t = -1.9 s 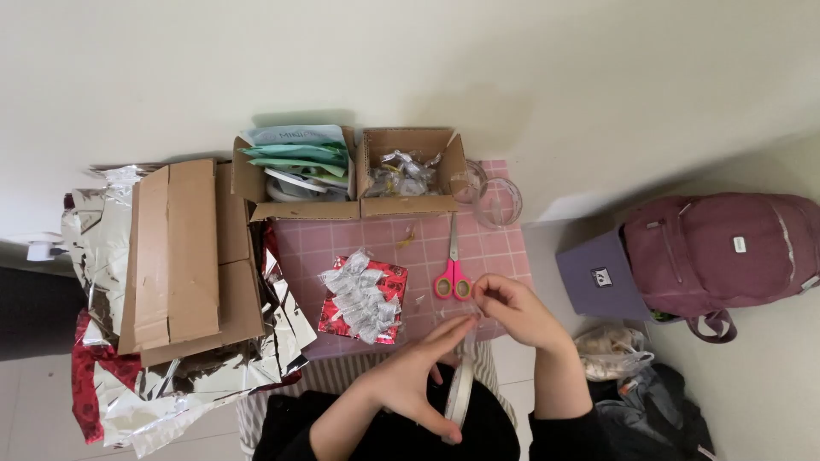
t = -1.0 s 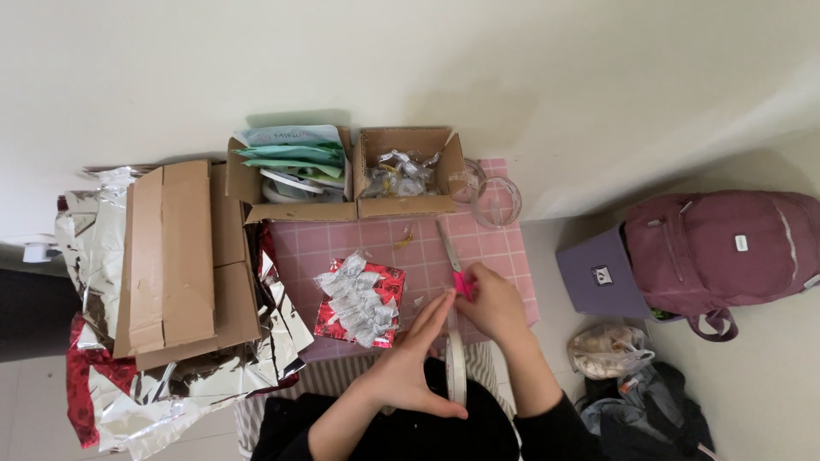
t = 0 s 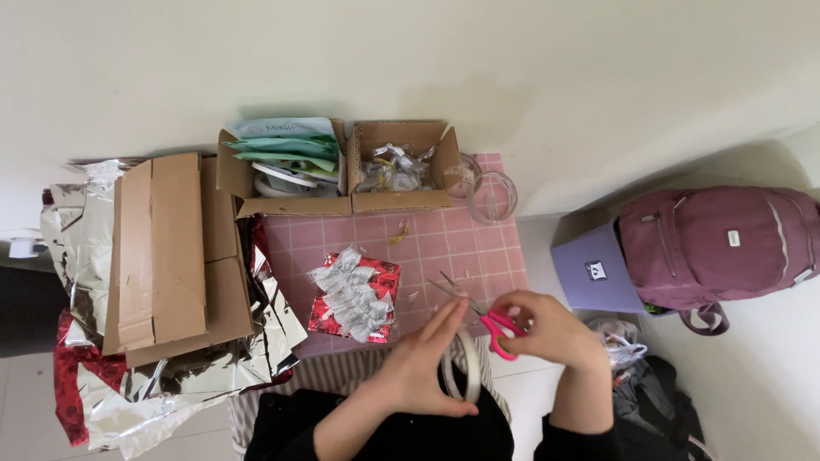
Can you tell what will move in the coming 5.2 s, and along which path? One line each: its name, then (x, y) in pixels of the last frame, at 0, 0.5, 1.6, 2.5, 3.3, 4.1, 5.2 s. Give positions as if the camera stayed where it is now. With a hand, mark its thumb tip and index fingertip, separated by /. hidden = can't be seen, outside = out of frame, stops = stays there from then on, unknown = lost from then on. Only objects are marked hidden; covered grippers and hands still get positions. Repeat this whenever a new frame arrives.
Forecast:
pink-handled scissors: (484, 315) (454, 273) (440, 273) stops
thin roll of tape: (461, 369) (458, 306) (449, 290) stops
red gift box with silver ruffle: (354, 297) (354, 297) (354, 297) (354, 297) (354, 297) (359, 294) (329, 258)
left hand: (475, 414)/(464, 298) (473, 343)/(437, 256) (451, 332)/(458, 319) (348, 413)/(356, 411) (350, 376)/(354, 367) (359, 351)/(321, 301) (302, 255)/(301, 233)
right hand: (502, 343)/(490, 316) (458, 304)/(460, 283) (474, 303)/(470, 272) (446, 378)/(441, 373) (442, 348)/(443, 348) (394, 340)/(394, 329) (418, 285)/(424, 283)

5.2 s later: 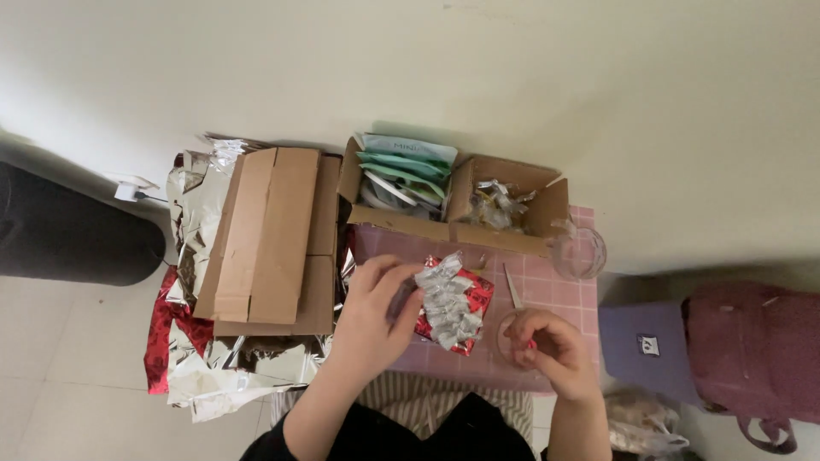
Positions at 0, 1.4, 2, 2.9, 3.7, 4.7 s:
red gift box with silver ruffle: (451, 305) (437, 281) (441, 304) (441, 323) (439, 307) (436, 297)
left hand: (418, 292)/(421, 269) (426, 270)/(430, 265) (431, 284)/(433, 274) (429, 293)/(425, 280) (426, 287)/(424, 279) (429, 275)/(422, 277)
right hand: (522, 347)/(526, 345) (450, 261)/(439, 265) (443, 270)/(433, 262) (438, 287)/(419, 272) (451, 268)/(451, 261) (441, 289)/(439, 277)

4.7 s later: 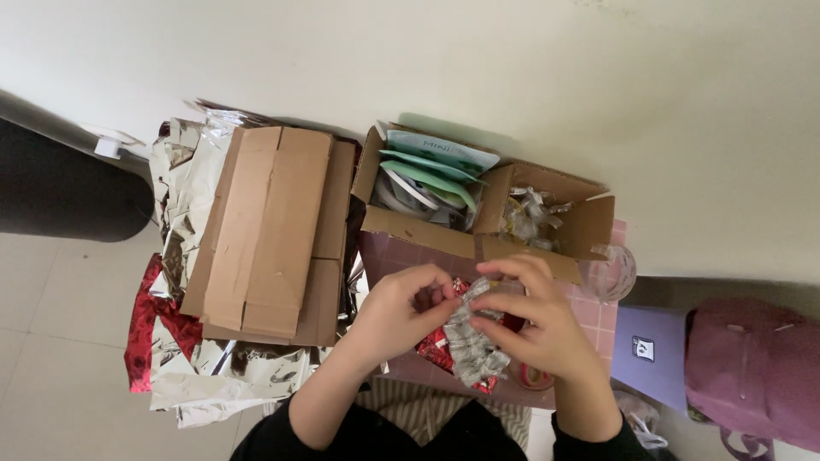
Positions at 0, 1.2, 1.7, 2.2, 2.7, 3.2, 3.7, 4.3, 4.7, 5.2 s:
left hand: (457, 304)/(449, 305) (458, 307)/(454, 310) (459, 313)/(456, 306) (454, 312)/(456, 305) (460, 313)/(466, 294) (460, 298)/(478, 289) (451, 299)/(469, 288) (447, 289)/(470, 282) stops
right hand: (470, 323)/(470, 310) (468, 321)/(469, 319) (481, 308)/(471, 303) (477, 307)/(465, 296) (477, 324)/(474, 317) (473, 342)/(466, 322) (465, 343)/(460, 322) (453, 354)/(459, 308) (449, 368)/(458, 314) (442, 373)/(457, 310)

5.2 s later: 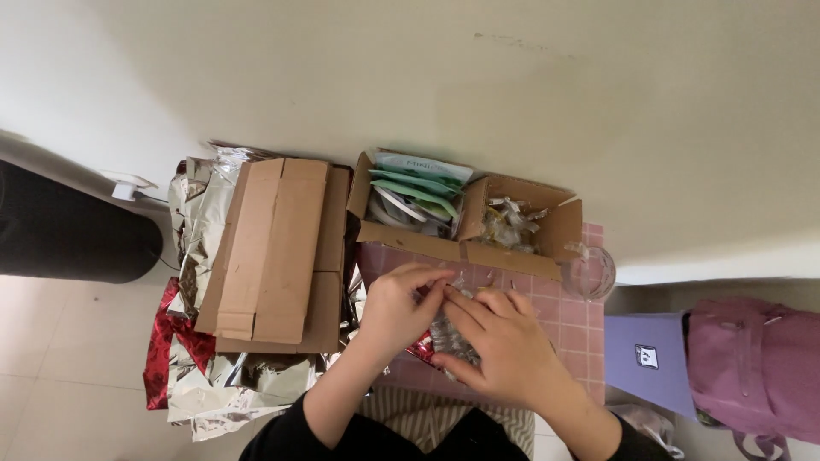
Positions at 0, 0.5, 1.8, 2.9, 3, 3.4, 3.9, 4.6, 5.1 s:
pink-handled scissors: hidden hidden (529, 337) (533, 331) (531, 331) (525, 333) (526, 334) (569, 361) (526, 394)
thin roll of tape: (527, 364) (527, 364) (527, 364) (534, 345) (534, 346) (571, 351) stops
red gift box with silver ruffle: (451, 336) (458, 353) (467, 371) (505, 384) (505, 385) (511, 385) (508, 390) (484, 389) (483, 390)
left hand: (439, 285)/(453, 275) (437, 301)/(448, 292) (441, 327)/(451, 313) (485, 339)/(496, 324) (482, 338)/(492, 324) (490, 339)/(500, 327) (488, 340)/(498, 332) (454, 335)/(478, 327) (450, 333)/(472, 326)
right hand: (433, 359)/(444, 303) (453, 354)/(440, 327) (532, 377)/(536, 355) (529, 368)/(533, 349) (519, 394)/(528, 368) (548, 375)/(550, 365) (519, 377)/(522, 353) (579, 410)/(575, 370) (547, 445)/(534, 400)

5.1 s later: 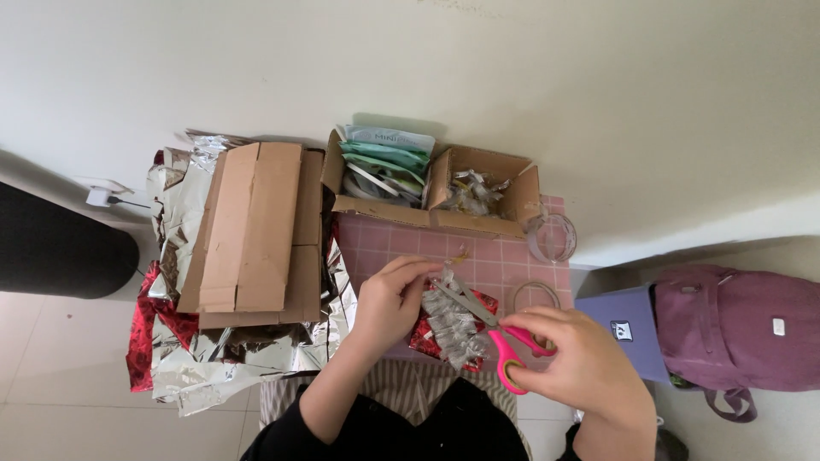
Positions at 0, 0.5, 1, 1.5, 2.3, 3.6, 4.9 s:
pink-handled scissors: (493, 327) (497, 333) (480, 316) (473, 293) (504, 286) (492, 310) (485, 306)
left hand: (420, 276)/(440, 268) (421, 277)/(443, 269) (443, 286)/(448, 267) (443, 287)/(444, 260) (428, 287)/(440, 279) (519, 366)/(501, 317) (520, 372)/(518, 336)
right hand: (514, 367)/(501, 330) (520, 374)/(505, 332) (502, 347)/(486, 315) (500, 322)/(482, 299) (509, 313)/(514, 292) (495, 344)/(496, 330) (528, 337)/(527, 331)

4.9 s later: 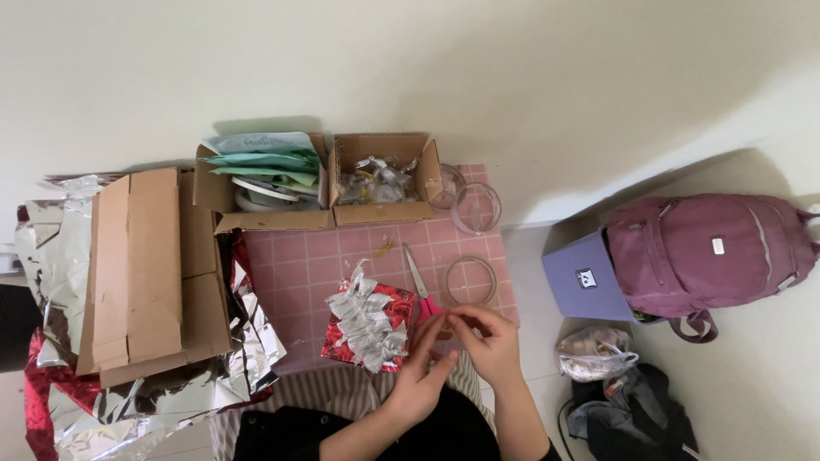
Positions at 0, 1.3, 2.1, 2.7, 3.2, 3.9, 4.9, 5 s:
red gift box with silver ruffle: (369, 324) (369, 324) (337, 326) (343, 319) (341, 320) (350, 318) stops
left hand: (452, 354)/(446, 318) (329, 348)/(337, 330) (327, 283)/(329, 280) (335, 280)/(332, 279) (336, 286)/(327, 283) (339, 277)/(344, 271) (343, 277)/(350, 272) (334, 278)/(345, 271)
right hand: (452, 318)/(450, 312) (443, 299)/(433, 291) (348, 279)/(344, 264) (355, 276)/(355, 273) (349, 276)/(345, 273) (346, 285)/(337, 278) (353, 268)/(344, 276) (363, 262)/(351, 265)

